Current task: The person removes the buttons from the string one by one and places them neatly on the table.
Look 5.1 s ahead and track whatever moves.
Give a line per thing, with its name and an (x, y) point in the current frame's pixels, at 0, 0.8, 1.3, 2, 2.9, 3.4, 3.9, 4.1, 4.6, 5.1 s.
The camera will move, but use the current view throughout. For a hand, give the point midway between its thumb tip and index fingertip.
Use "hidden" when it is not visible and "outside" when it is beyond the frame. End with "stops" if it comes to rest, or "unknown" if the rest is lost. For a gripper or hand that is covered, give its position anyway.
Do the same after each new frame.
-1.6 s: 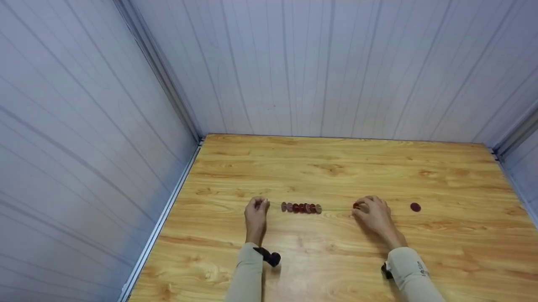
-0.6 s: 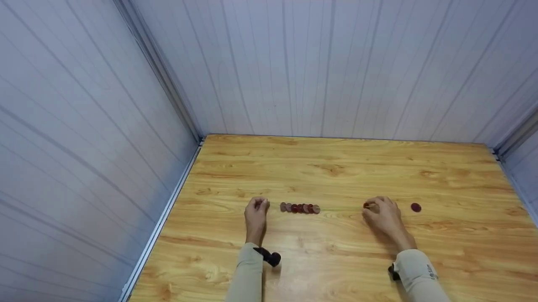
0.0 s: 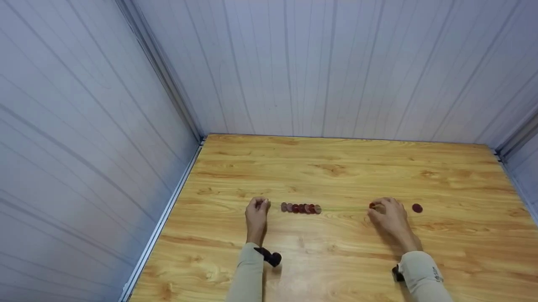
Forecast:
red button: (372, 206) (379, 206) (382, 206) (385, 206) (389, 205) (397, 202) (404, 202) stops
right hand: (368, 205) (375, 205) (377, 205) (380, 205) (385, 203) (394, 201) (401, 200) stops

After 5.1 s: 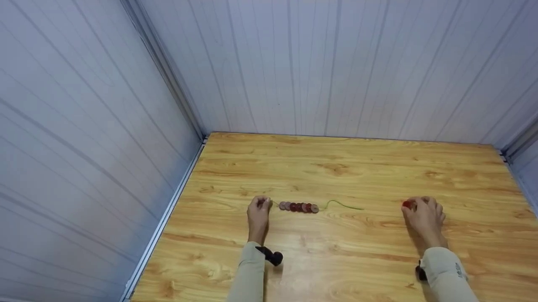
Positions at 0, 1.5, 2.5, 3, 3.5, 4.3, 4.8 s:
right hand: (403, 202) (365, 192) (326, 204) (317, 208) (312, 209) (313, 208) (318, 207)

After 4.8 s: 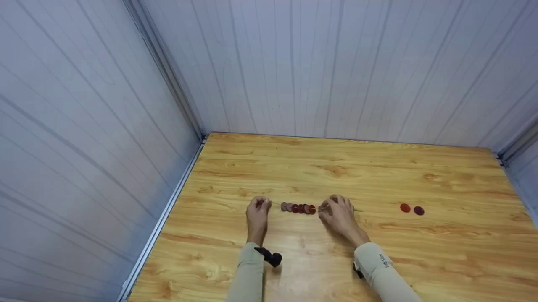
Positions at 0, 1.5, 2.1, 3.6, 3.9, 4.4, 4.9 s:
pale pink button: (322, 208) (338, 206) (344, 206) (356, 205) (359, 205) (363, 205) (367, 204)
right hand: (317, 209) (333, 206) (340, 206) (352, 205) (355, 205) (359, 206) (363, 205)

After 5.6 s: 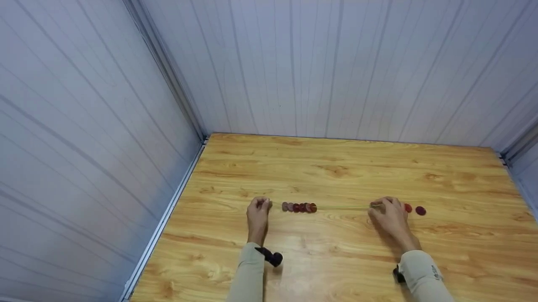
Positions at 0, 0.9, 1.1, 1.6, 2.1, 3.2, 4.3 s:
pale pink button: (373, 204) (380, 206) (382, 207) (384, 206) (387, 205) (414, 209) (425, 221)
right hand: (368, 205) (377, 206) (378, 206) (379, 205) (382, 205) (409, 208) (422, 218)

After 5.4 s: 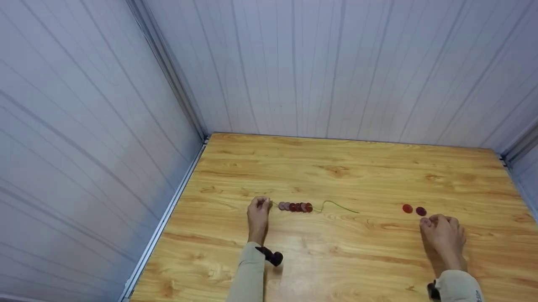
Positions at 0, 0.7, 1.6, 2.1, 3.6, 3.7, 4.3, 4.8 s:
right hand: (423, 217) (410, 200) (366, 194) (348, 194) (312, 205) (311, 205) (304, 205) (306, 207)

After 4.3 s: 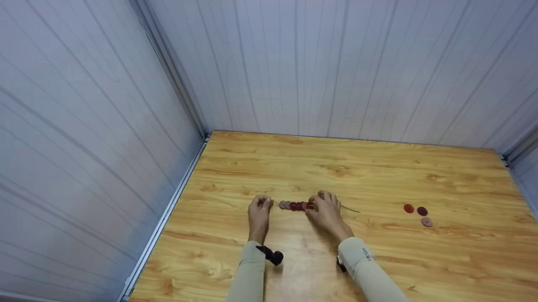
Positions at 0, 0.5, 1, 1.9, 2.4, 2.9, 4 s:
red button: (310, 206) (311, 205) (317, 205) (328, 202) (332, 201) (338, 201) (348, 203)
right hand: (305, 204) (307, 206) (312, 206) (321, 202) (326, 201) (332, 202) (343, 203)

